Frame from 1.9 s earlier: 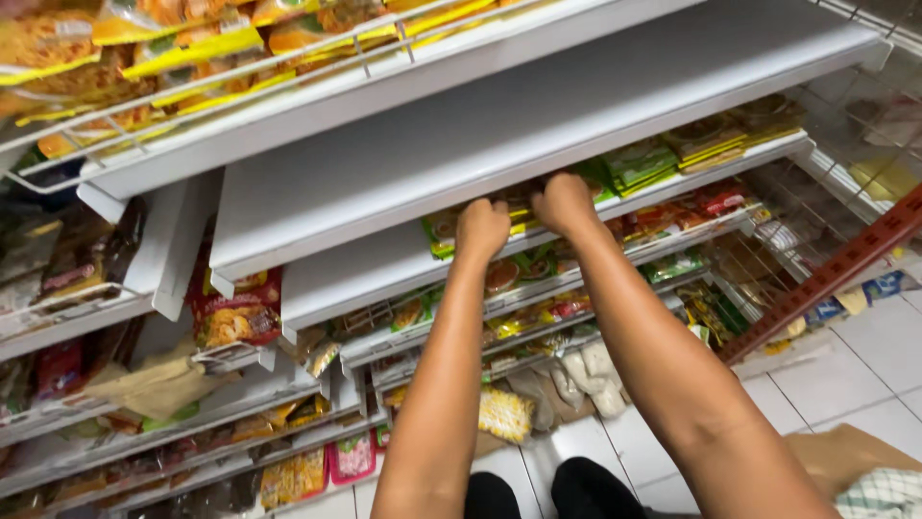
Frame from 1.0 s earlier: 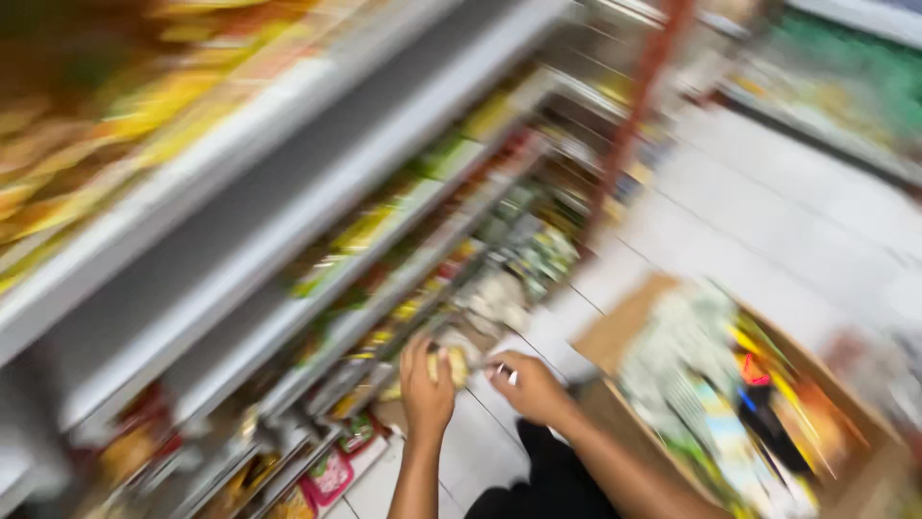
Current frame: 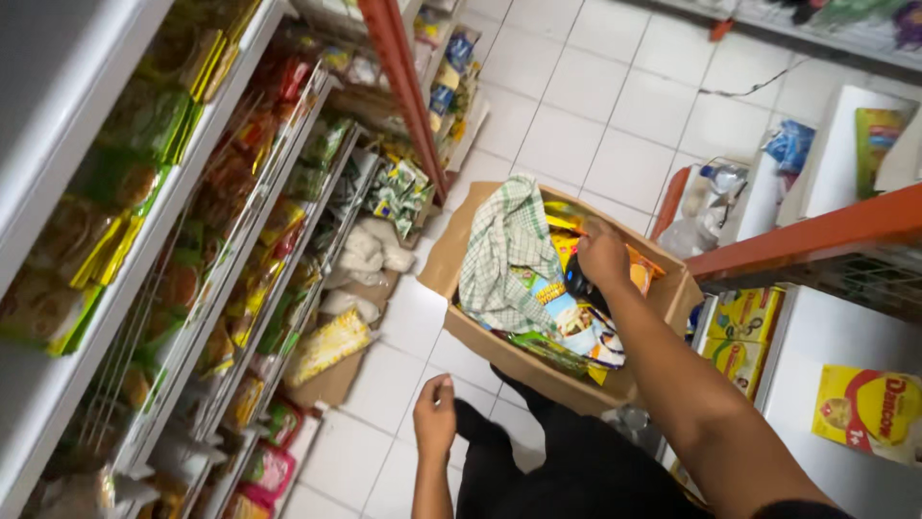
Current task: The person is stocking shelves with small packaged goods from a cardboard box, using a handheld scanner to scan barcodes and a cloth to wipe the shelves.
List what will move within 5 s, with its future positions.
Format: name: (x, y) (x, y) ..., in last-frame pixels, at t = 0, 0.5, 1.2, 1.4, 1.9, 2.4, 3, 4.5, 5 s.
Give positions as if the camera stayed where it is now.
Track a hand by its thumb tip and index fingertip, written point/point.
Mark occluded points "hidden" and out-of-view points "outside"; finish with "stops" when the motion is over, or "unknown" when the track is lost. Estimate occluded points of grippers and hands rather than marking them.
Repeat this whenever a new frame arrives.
green checked cloth: (504, 252) (504, 252) (488, 259) (450, 312) (451, 340) (381, 389) (422, 389) (516, 264) (516, 264)
green and yellow Racik seasoning packet: (565, 221) (563, 305) (386, 332) (377, 325) (373, 343) (341, 374) (400, 347) (490, 326) (507, 306)
left hand: (447, 383)/(448, 380) (476, 288)/(498, 272) (371, 350)/(389, 328) (370, 345)/(394, 322) (348, 358)/(367, 329) (324, 353)/(365, 314) (370, 344)/(405, 333) (455, 319)/(474, 305) (494, 319)/(501, 302)
right hand: (582, 238)/(580, 227) (621, 228)/(587, 264) (498, 249)/(501, 231) (473, 321)/(470, 285) (448, 281)/(433, 284) (389, 467)/(367, 430) (419, 440)/(415, 371) (517, 328)/(498, 301) (532, 266)/(530, 267)

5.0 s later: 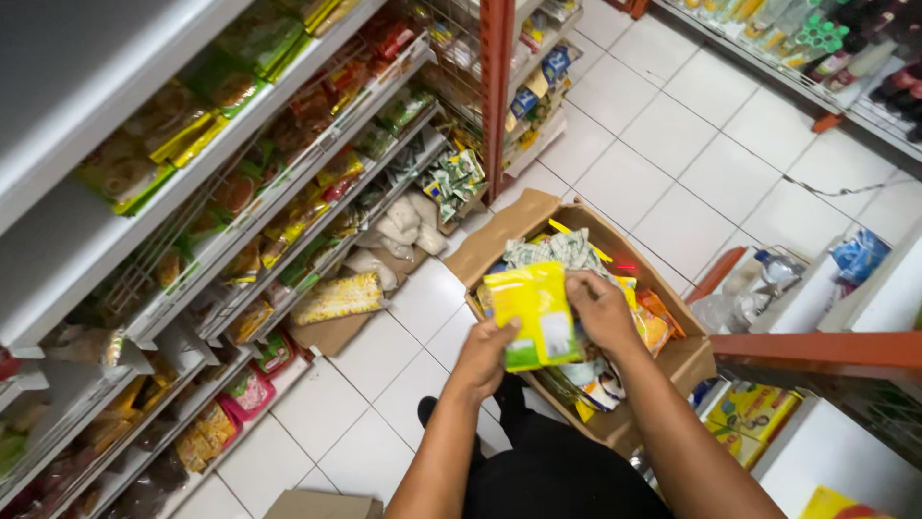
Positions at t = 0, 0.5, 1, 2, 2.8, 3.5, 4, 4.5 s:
black handheld barcode scanner: hidden (604, 321) (584, 377) (596, 335) (563, 334) stops
green and yellow Racik seasoning packet: (534, 314) (436, 317) (375, 349) (347, 393) (343, 323) (308, 78) (268, 22) (229, 0)
left hand: (518, 321)/(529, 310) (404, 316)/(420, 299) (343, 352)/(360, 332) (321, 358)/(340, 347) (279, 322)/(311, 301) (274, 214)/(284, 208) (219, 57)/(208, 44) (197, 8)/(185, 0)
right hand: (571, 287)/(567, 289) (588, 335)/(612, 312) (575, 410)/(583, 388) (576, 363)/(598, 339) (372, 318)/(372, 308) (339, 98)/(333, 59) outside (256, 7)/outside

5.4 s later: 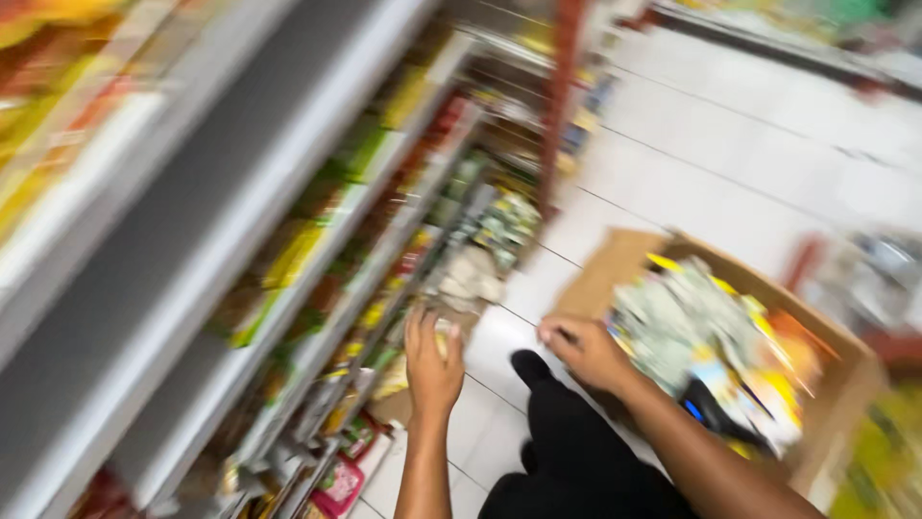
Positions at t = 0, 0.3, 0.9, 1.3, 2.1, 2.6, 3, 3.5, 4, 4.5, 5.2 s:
green checked cloth: (670, 324) (670, 324) (670, 324) (670, 324) (664, 386) (559, 367) (468, 490) outside (588, 507) (596, 354) (698, 331)
black handheld barcode scanner: (709, 411) (709, 411) (709, 411) (709, 411) (709, 411) (709, 411) (709, 411) (709, 411) (709, 411) (698, 409) (682, 407)
yellow Racik seasoning packet: hidden hidden (749, 329) (686, 359) (604, 339) (569, 466) outside outside outside (580, 455) (514, 486)
left hand: (455, 333)/(435, 314) (519, 440)/(514, 438) (592, 437)/(585, 432) (679, 357)/(686, 352) (596, 374)/(603, 358) (531, 480)/(549, 441) outside/(461, 507) (445, 502)/(466, 468) outside/(474, 466) (546, 445)/(564, 425) (494, 444)/(514, 448)
right hand: (551, 334)/(546, 330) (730, 417)/(728, 411) (748, 354)/(752, 354) (715, 424)/(718, 407) (699, 419)/(692, 362) (587, 392)/(589, 370) (503, 503)/(499, 465) outside (628, 517)/(606, 481) (628, 362)/(631, 330) (686, 431)/(682, 391)

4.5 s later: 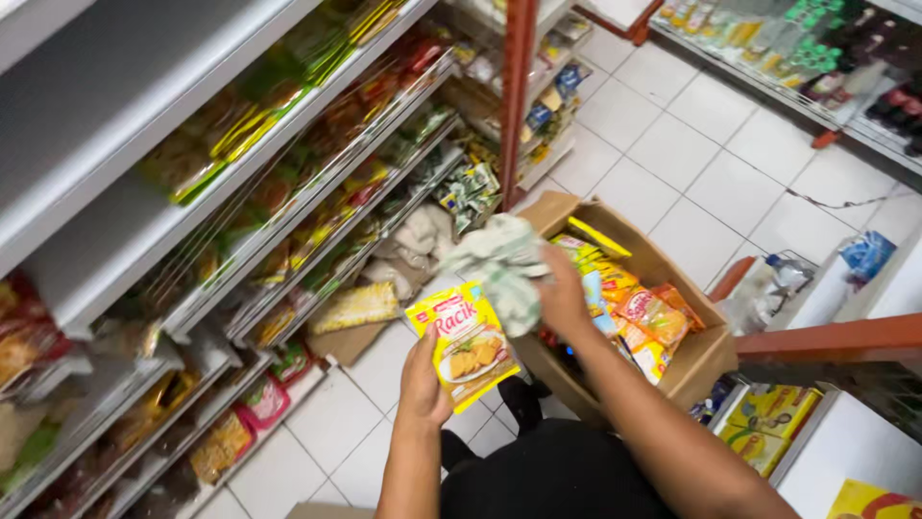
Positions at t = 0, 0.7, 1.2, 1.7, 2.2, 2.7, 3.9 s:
green checked cloth: (500, 264) (605, 267) (605, 267) (605, 267) (605, 267) (605, 267) hidden
black handheld barcode scanner: (590, 346) (587, 345) (523, 364) (494, 379) (593, 331) hidden hidden
yellow Racik seasoning packet: (462, 343) (392, 352) (382, 334) (364, 338) (294, 321) (311, 311) (237, 128)
left hand: (432, 328)/(455, 317) (381, 314)/(398, 319) (374, 302)/(403, 308) (366, 311)/(387, 318) (253, 334)/(266, 313) (261, 319)/(274, 297) (210, 128)/(211, 142)
right hand: (528, 275)/(535, 245) (581, 361)/(589, 328) (518, 405)/(523, 344) (484, 418)/(499, 358) (587, 358)/(601, 312) (363, 305)/(356, 285) (248, 103)/(250, 93)

